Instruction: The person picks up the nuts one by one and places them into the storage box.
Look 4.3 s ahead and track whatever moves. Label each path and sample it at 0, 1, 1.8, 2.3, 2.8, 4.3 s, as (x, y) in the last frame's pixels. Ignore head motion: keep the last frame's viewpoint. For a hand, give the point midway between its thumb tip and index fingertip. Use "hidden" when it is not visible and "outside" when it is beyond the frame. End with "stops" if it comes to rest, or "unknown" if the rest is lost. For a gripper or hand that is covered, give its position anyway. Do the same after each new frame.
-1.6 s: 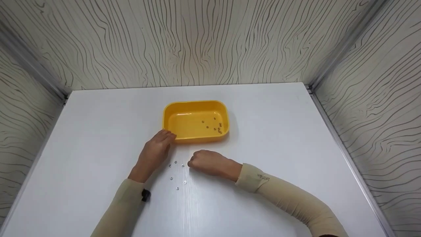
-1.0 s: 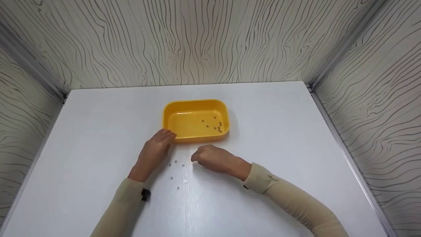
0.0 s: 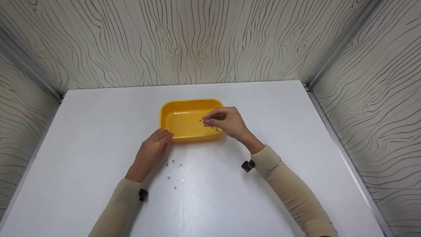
left hand: (176, 143) (177, 143) (177, 142) (175, 146) (173, 160) (179, 193)
right hand: (210, 126) (219, 116) (221, 128) (218, 140) (219, 141) (221, 143)

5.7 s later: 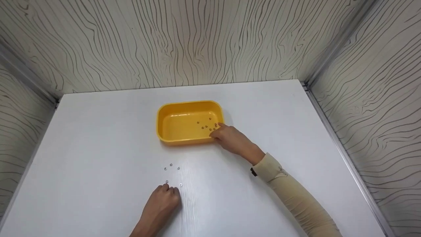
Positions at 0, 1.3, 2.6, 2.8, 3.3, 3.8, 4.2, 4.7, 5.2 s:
small metal nut: hidden (181, 168) (176, 121) (176, 123) (184, 117) stops
left hand: (176, 198) (187, 173) (180, 124) (180, 124) (179, 123) (175, 130) (182, 156) (185, 186) (184, 190)

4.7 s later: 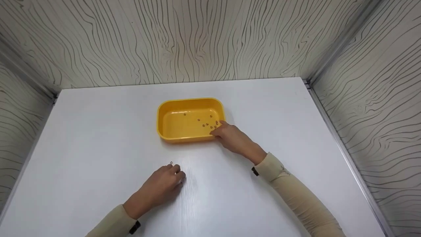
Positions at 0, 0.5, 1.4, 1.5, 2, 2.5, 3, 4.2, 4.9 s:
small metal nut: hidden hidden hidden hidden hidden hidden (187, 177) (177, 130) (174, 113)
left hand: (186, 185) (184, 188) (184, 190) (184, 190) (183, 190) (184, 191) (186, 183) (182, 137) (179, 118)

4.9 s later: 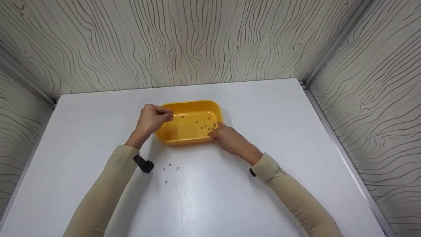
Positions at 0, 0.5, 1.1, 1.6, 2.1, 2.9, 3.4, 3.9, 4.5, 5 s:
small metal nut: (172, 116) (170, 119) (168, 128) stops
left hand: (177, 120) (174, 123) (171, 124) (176, 162) (170, 181) (169, 187) stops
right hand: (216, 145) (215, 144) (216, 144) (215, 144) (216, 144) (217, 143) (216, 143) (215, 140) (217, 136) (218, 135)

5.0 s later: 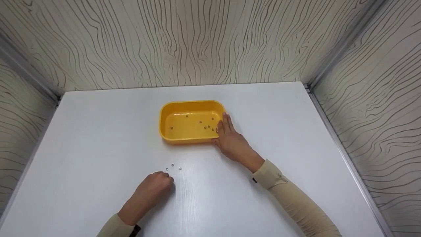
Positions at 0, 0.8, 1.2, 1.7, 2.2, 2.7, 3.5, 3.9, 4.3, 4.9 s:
small metal nut: hidden (174, 156) (178, 133) (175, 115) (175, 116) (176, 115) (187, 115) stops
left hand: (171, 189) (178, 164) (183, 141) (181, 120) (179, 118) (179, 118) (179, 148) (170, 169) (170, 174) (167, 178)

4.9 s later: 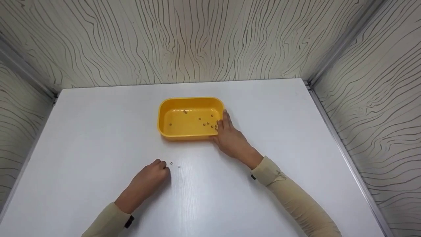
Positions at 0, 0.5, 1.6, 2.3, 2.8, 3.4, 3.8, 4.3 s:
small metal nut: hidden hidden hidden (176, 169) (181, 164) (183, 138) (181, 120) (183, 117)
left hand: (166, 176) (166, 177) (169, 177) (176, 177) (184, 172) (188, 146) (186, 126) (189, 121)

